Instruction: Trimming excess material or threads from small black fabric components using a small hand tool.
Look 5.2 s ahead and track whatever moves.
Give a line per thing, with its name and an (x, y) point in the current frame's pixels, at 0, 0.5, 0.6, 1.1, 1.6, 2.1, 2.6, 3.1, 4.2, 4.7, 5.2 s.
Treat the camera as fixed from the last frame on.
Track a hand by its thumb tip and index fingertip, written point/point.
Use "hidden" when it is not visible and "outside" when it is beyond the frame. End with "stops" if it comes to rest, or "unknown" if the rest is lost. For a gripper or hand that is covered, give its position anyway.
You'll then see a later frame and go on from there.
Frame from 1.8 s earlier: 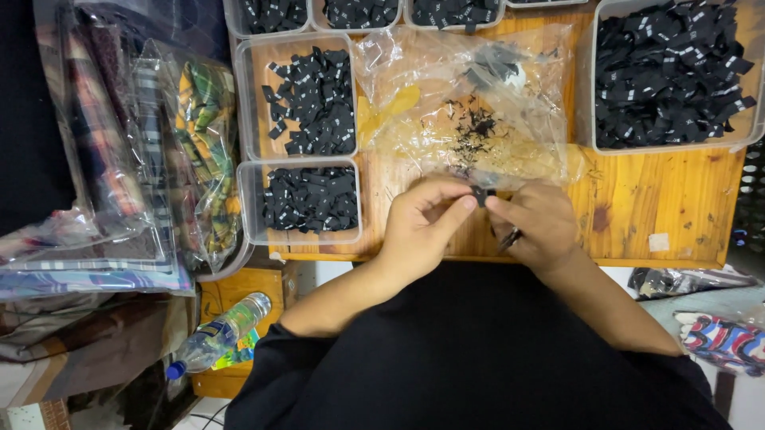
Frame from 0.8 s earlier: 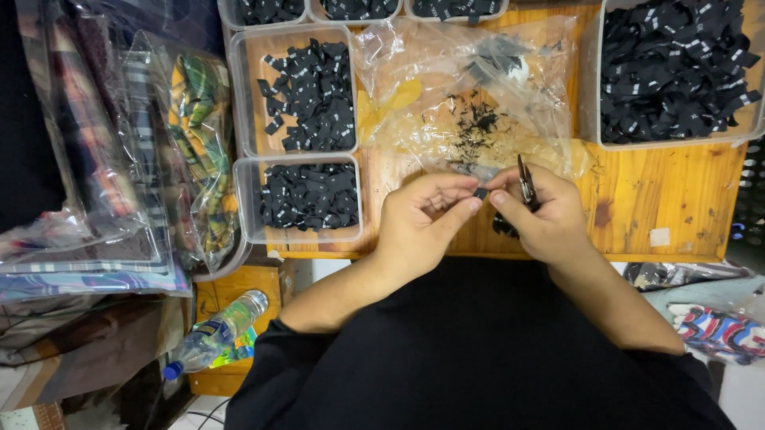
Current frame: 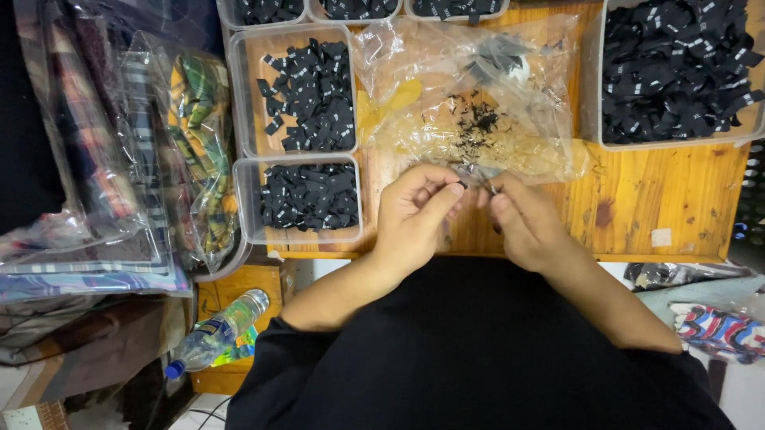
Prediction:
black metal thread snips: (485, 183) (474, 194) (474, 193) (474, 192) (474, 190) (474, 191) (474, 194) (475, 191) (519, 186) (532, 188) (513, 197)
left hand: (459, 184)/(461, 181) (461, 189)/(464, 184) (461, 189)/(464, 185) (462, 190)/(465, 187) (462, 190)/(465, 189) (462, 191)/(463, 192) (465, 196)/(467, 198) (466, 193)/(467, 195) (447, 191)/(452, 179) (318, 145)/(316, 127) (417, 210)/(420, 197)
right hand: (500, 193)/(475, 204) (482, 201)/(478, 214) (482, 201)/(477, 214) (485, 199)/(481, 214) (485, 198)/(482, 214) (483, 197)/(480, 213) (482, 202)/(482, 217) (483, 198)/(483, 214) (499, 186)/(502, 163) (514, 186)/(513, 172) (505, 201)/(508, 191)

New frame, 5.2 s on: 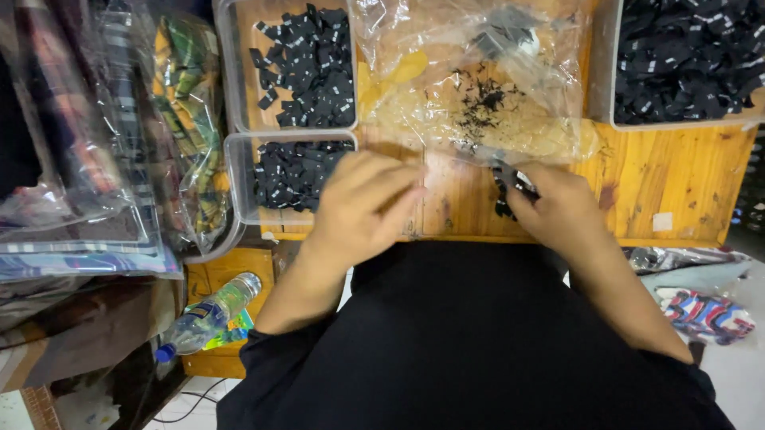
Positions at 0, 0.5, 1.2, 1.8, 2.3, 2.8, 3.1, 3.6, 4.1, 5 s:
black metal thread snips: (518, 180) (499, 180) (526, 170) (531, 171) (524, 172) (484, 174) (480, 177) (479, 176) (479, 175) (477, 167)
small black fabric label: hidden hidden (487, 182) (481, 176) (482, 172) (472, 167) (472, 170) (473, 171) (473, 170) (470, 161)
left hand: (423, 190)/(427, 176) (452, 203)/(457, 192) (485, 181)/(484, 165) (480, 176)/(483, 165) (480, 178)/(484, 162) (468, 171)/(473, 163) (467, 176)/(472, 170) (468, 175)/(472, 170) (467, 174)/(472, 171) (466, 161)/(469, 159)
right hand: (509, 184)/(513, 173) (501, 185)/(504, 174) (492, 183)/(488, 179) (490, 179)/(492, 167) (489, 175)/(488, 168) (495, 181)/(472, 194) (489, 183)/(480, 199) (489, 180)/(484, 202) (489, 180)/(482, 198) (487, 173)/(481, 194)

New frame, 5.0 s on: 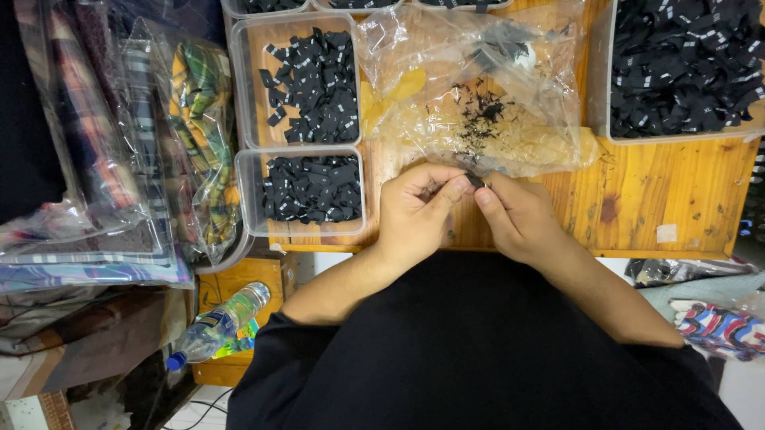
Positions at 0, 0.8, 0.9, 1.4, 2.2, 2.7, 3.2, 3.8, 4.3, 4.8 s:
black metal thread snips: (476, 180) (479, 166) (477, 168) (475, 168) (508, 151) (521, 183) (520, 193) (526, 188) (481, 182) (477, 184)
left hand: (463, 176)/(466, 174) (463, 163)/(468, 160) (464, 165)/(468, 161) (465, 168)/(467, 164) (443, 159)/(468, 153) (467, 179)/(465, 167) (475, 187)/(468, 170) (472, 181)/(464, 172) (464, 173)/(449, 150) (463, 177)/(443, 153)
right hand: (485, 186)/(481, 207) (493, 169)/(490, 204) (491, 171)/(492, 206) (487, 173)/(489, 203) (522, 160)/(501, 191) (500, 184)/(495, 181) (481, 197)/(486, 186) (493, 187)/(489, 182) (488, 190)/(478, 201) (486, 189)/(475, 204)

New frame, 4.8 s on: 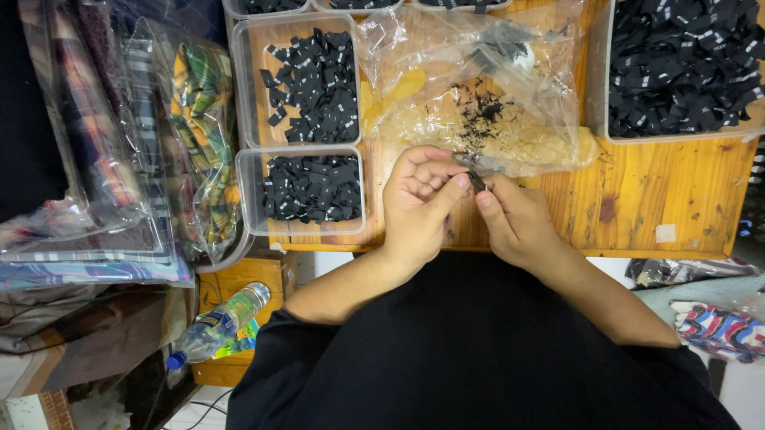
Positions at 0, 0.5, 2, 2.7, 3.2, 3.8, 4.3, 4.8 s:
black metal thread snips: (477, 183) (477, 181) (481, 170) (557, 157) (559, 161) (558, 172) (549, 178) (540, 180)
small black fabric label: (469, 174) (468, 174) (471, 172) (437, 167) hidden hidden hidden hidden
left hand: (463, 176)/(443, 151) (463, 175)/(442, 153) (465, 175)/(443, 152) (427, 168)/(419, 152) (354, 132)/(355, 128) (488, 225)/(492, 188) (493, 228)/(496, 181) (491, 226)/(494, 194)
right hand: (486, 187)/(474, 202) (486, 186)/(475, 202) (494, 173)/(484, 197) (566, 163)/(536, 180) (567, 169)/(537, 184) (566, 179)/(535, 193) (554, 186)/(528, 202) (545, 189)/(523, 204)

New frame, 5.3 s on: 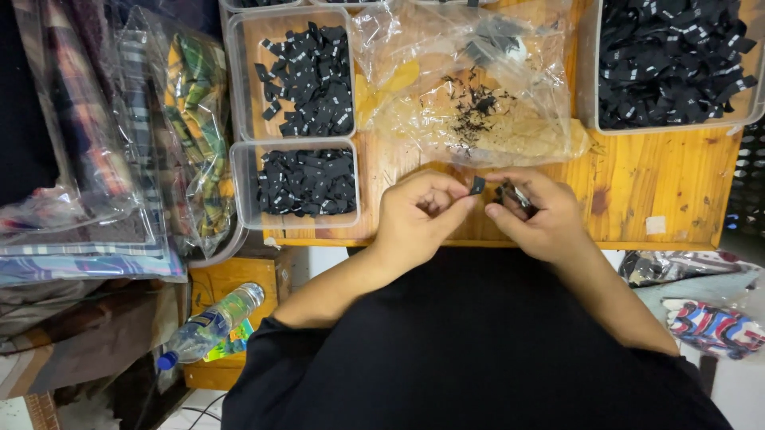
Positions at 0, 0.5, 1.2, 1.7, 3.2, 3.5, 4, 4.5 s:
black metal thread snips: (521, 201) (520, 180) (510, 169) (485, 173) (475, 174) stops
small black fabric label: (477, 185) (480, 183) (467, 165) stops
left hand: (471, 201)/(467, 193) (479, 192)/(476, 185) (459, 169)/(462, 157) (460, 165)/(463, 155) (459, 166)/(461, 158) stops
right hand: (489, 204)/(491, 179) (487, 181)/(485, 175) (498, 173)/(482, 172) (493, 179)/(478, 201) (487, 175)/(473, 203) (488, 173)/(476, 201) (484, 170)/(475, 200) (483, 170)/(469, 197)

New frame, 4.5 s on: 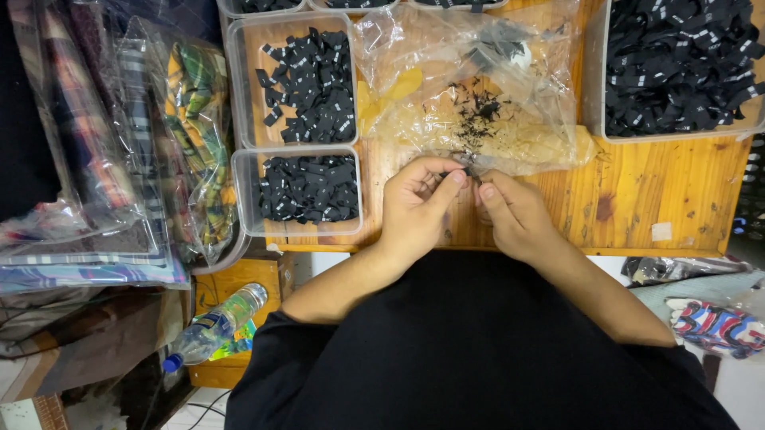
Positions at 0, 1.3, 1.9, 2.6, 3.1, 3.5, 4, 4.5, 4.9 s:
black metal thread snips: (475, 178) (475, 178) (475, 178) (475, 180) (475, 180) (476, 179) (474, 180) (480, 173) (509, 180)
small black fabric label: (466, 172) (466, 174) (466, 174) (466, 176) (468, 177) (468, 177) (467, 177) (466, 178) (478, 183)
left hand: (458, 171)/(460, 164) (457, 173)/(459, 165) (457, 176)/(459, 168) (458, 176)/(459, 169) (461, 179)/(462, 174) (459, 178)/(461, 171) (460, 179)/(461, 173) (460, 179)/(460, 173) (474, 188)/(475, 178)
right hand: (486, 180)/(472, 206) (488, 180)/(473, 208) (486, 180)/(473, 209) (487, 183)/(474, 212) (485, 183)/(474, 212) (489, 181)/(477, 209) (485, 182)/(474, 210) (491, 181)/(473, 206) (487, 183)/(484, 181)

